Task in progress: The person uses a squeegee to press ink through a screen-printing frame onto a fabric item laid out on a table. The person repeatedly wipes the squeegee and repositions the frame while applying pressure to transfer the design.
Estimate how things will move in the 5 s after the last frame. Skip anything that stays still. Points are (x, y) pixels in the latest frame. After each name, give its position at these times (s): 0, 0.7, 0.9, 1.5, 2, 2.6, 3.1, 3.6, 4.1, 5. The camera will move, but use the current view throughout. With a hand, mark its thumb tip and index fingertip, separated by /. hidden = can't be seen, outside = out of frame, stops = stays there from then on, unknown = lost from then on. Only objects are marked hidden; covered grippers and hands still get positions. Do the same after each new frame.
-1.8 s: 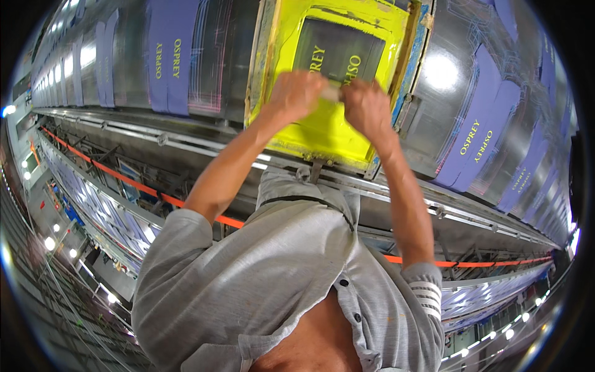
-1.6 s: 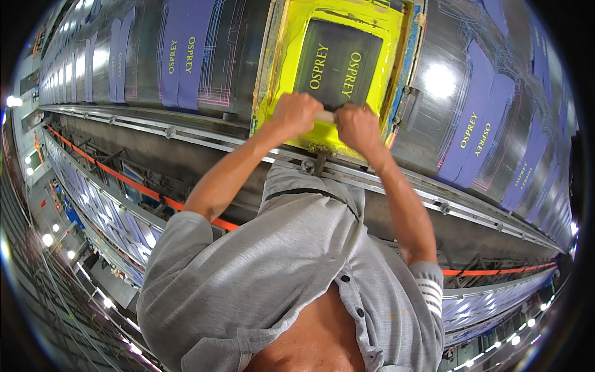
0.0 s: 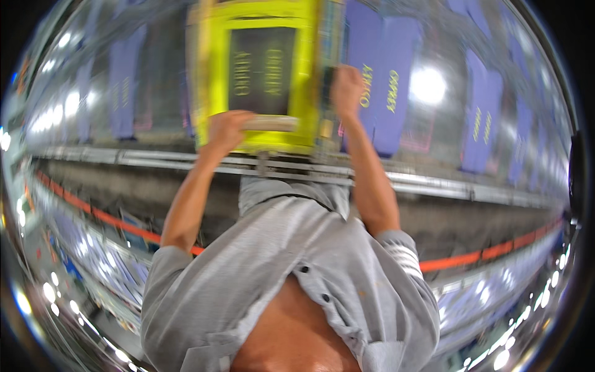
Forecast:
screen-printing frame with yellow ink: (265, 67) (225, 74) (207, 68) (207, 68) (207, 68) (207, 68) (207, 68) (228, 76) (133, 85) (124, 88)
wooden-handled squeegee: (260, 123) (219, 120) (232, 51) (218, 116) (233, 38) (227, 58) (220, 111) (223, 117) (133, 125) (127, 59)
left hand: (240, 127)/(254, 115) (203, 121)/(214, 112) (212, 58)/(220, 53) (207, 118)/(215, 114) (217, 43)/(222, 41) (211, 61)/(216, 60) (208, 116)/(216, 110) (206, 124)/(217, 113) (125, 128)/(132, 119) (123, 61)/(130, 56)
right hand: (343, 70)/(340, 71) (303, 62)/(307, 63) (263, 32)/(277, 23) (231, 113)/(230, 114) (247, 38)/(247, 38) (240, 57)/(240, 58) (232, 111)/(230, 111) (304, 54)/(311, 60) (176, 69)/(182, 72) (126, 59)/(131, 51)

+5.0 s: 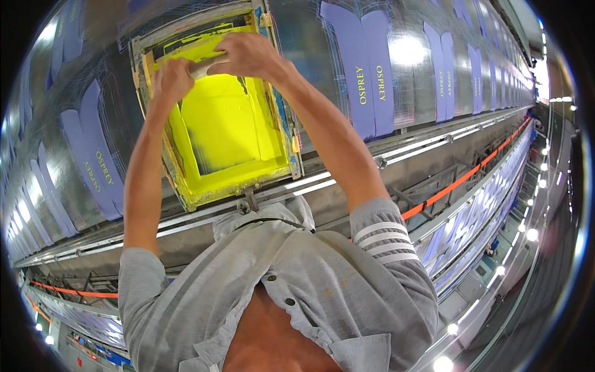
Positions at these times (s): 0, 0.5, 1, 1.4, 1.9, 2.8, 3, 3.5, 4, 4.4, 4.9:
screen-printing frame with yellow ink: (219, 110) (219, 110) (219, 110) (219, 110) (219, 110) (189, 108) (129, 132) (123, 137) (112, 152) stops
wooden-handled squeegee: (203, 67) (224, 165) (212, 65) (230, 158) (216, 79) (193, 160) (141, 183) (135, 197) (111, 122) (115, 155) (103, 120)
left hand: (185, 72)/(191, 65) (210, 167)/(217, 158) (192, 74)/(197, 69) (215, 168)/(222, 160) (199, 89)/(202, 86) (177, 171)/(185, 159) (128, 196)/(133, 185) (127, 204)/(129, 199) (99, 134)/(103, 127) (108, 165)/(111, 158) (93, 131)/(98, 123)
right hand: (218, 64)/(223, 52) (241, 163)/(240, 162) (229, 62)/(226, 61) (248, 157)/(246, 157) (232, 75)/(230, 73) (252, 80)/(250, 81) (175, 110)/(178, 109) (167, 114)/(165, 117) (113, 109)/(115, 95) (122, 152)/(126, 150) (112, 114)/(114, 111)

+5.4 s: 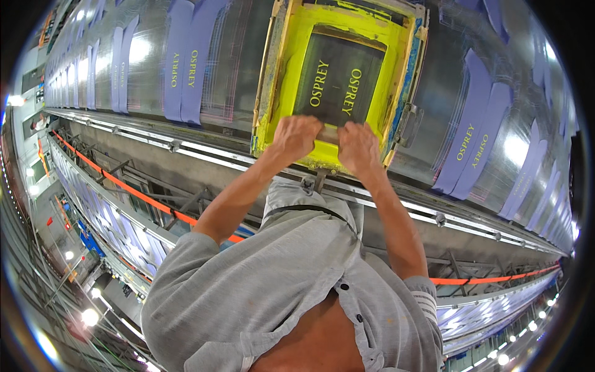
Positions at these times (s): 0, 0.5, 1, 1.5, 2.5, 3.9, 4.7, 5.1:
screen-printing frame with yellow ink: (338, 82) (338, 82) (338, 82) (310, 63) (204, 64) (199, 70) (199, 70) (212, 69)
wooden-handled squeegee: (328, 134) (359, 42) (332, 140) (296, 126) (204, 72) (196, 83) (195, 95) (198, 108)
left hand: (310, 132)/(321, 127) (336, 37)/(341, 36) (309, 140)/(321, 133) (273, 126)/(287, 119) (188, 76)/(197, 73) (184, 87)/(193, 83) (185, 93)/(192, 87) (184, 110)/(192, 104)
right hand: (343, 136)/(344, 137) (377, 47)/(376, 48) (347, 135)/(355, 116) (396, 80)/(397, 82) (240, 43)/(251, 38) (204, 84)/(205, 85) (203, 94)/(205, 92) (258, 58)/(273, 52)

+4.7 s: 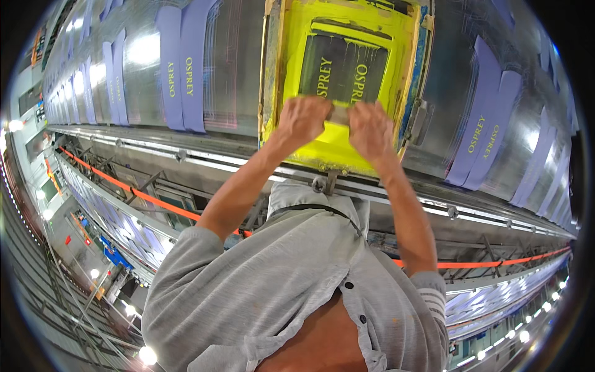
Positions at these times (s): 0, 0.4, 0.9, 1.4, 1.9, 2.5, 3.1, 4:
screen-printing frame with yellow ink: (344, 82) (343, 80) (232, 68) (196, 67) (181, 70) stops
wooden-handled squeegee: (338, 114) (336, 130) (225, 115) (187, 126) (189, 30) (183, 99) (191, 100) (191, 112)
left hand: (321, 109)/(331, 103) (313, 130)/(324, 123) (210, 116)/(221, 108) (173, 125)/(183, 119) (176, 32)/(185, 29) (172, 101)/(181, 96) (180, 103)/(188, 95) (181, 113)/(187, 104)
right hand: (354, 116)/(355, 114) (420, 86)/(431, 82) (308, 58)/(311, 60) (254, 53)/(260, 58) (192, 34)/(201, 25) (196, 101)/(198, 100) (201, 99)/(204, 100) (200, 111)/(201, 109)

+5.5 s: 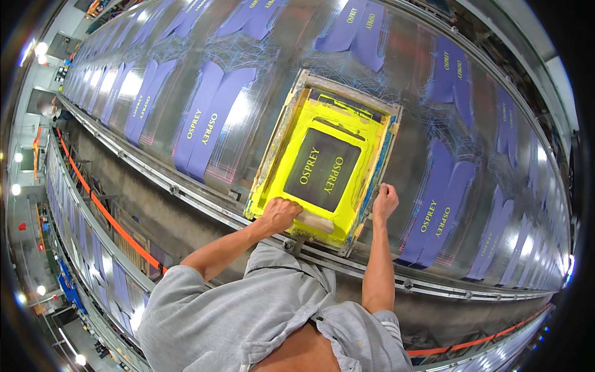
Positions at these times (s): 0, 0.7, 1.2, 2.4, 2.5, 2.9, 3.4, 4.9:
screen-printing frame with yellow ink: (324, 166) (326, 168) (326, 168) (326, 168) (326, 168) (324, 166) (227, 124) (229, 120)
wooden-handled squeegee: (305, 217) (324, 180) (340, 144) (314, 202) (308, 217) (312, 214) (211, 168) (181, 162)
left hand: (291, 214)/(299, 209) (308, 178)/(315, 177) (324, 142)/(328, 141) (300, 198)/(308, 196) (295, 212)/(302, 209) (294, 209)/(304, 207) (200, 163)/(209, 162) (177, 156)/(185, 154)
right hand: (385, 185)/(384, 187) (336, 186)/(336, 187) (353, 151)/(352, 153) (326, 206)/(326, 205) (316, 223)/(319, 218) (388, 183)/(387, 189) (278, 137)/(279, 143) (241, 134)/(243, 137)

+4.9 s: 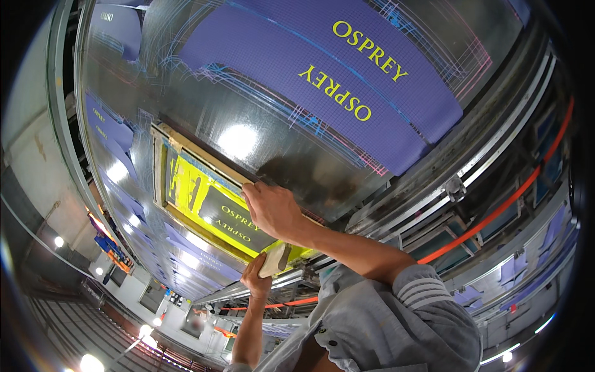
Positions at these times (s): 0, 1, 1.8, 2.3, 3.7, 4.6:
screen-printing frame with yellow ink: (228, 205) (231, 207) (224, 217) (228, 221) (228, 221) (238, 208)
wooden-handled squeegee: (272, 261) (274, 260) (246, 217) (223, 201) (208, 191) (277, 228)
left hand: (264, 263)/(264, 255) (264, 263)/(265, 253) (238, 229)/(240, 221) (223, 211)/(223, 205) (209, 203)/(210, 198) (269, 238)/(271, 231)
right hand: (249, 198)/(253, 196) (251, 197)/(252, 194) (250, 167)/(250, 161) (228, 197)/(230, 194) (215, 187)/(216, 184) (255, 152)/(270, 147)

